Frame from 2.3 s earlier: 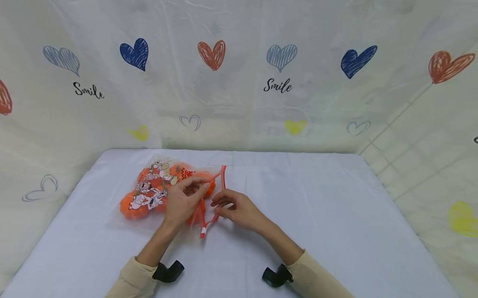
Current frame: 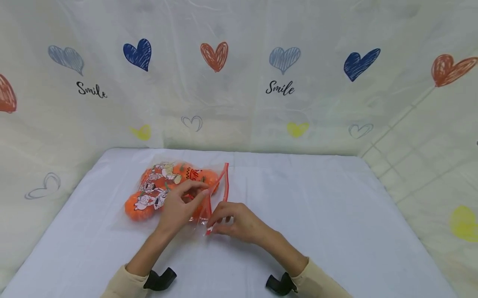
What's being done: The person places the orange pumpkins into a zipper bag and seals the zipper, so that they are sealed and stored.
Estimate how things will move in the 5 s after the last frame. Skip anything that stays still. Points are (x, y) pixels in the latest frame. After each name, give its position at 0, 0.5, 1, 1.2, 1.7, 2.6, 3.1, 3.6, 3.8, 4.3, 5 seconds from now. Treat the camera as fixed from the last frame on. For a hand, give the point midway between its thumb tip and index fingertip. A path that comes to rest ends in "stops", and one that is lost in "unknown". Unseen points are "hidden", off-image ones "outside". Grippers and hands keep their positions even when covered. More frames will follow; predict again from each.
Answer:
left hand: (215, 190) (216, 198) (222, 202) (222, 200) (220, 198) (220, 201) (221, 202) (221, 204) (221, 205) (221, 206) (223, 210)
right hand: (216, 230) (218, 214) (223, 201) (223, 199) (223, 198) (226, 193) (228, 191) (229, 189) (231, 189) (230, 187) (235, 181)

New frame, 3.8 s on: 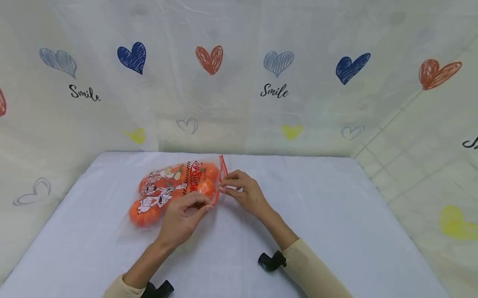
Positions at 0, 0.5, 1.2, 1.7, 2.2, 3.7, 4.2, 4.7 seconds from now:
printed zipper bag of orange pumpkins: (176, 191) (175, 192) (178, 196) (179, 197) (180, 198) (183, 202) (184, 203) hidden
left hand: (218, 207) (218, 208) (220, 212) (220, 215) (221, 218) (226, 227) (227, 230) unknown
right hand: (227, 191) (226, 189) (231, 183) (232, 181) (234, 179) (239, 173) (241, 170) unknown

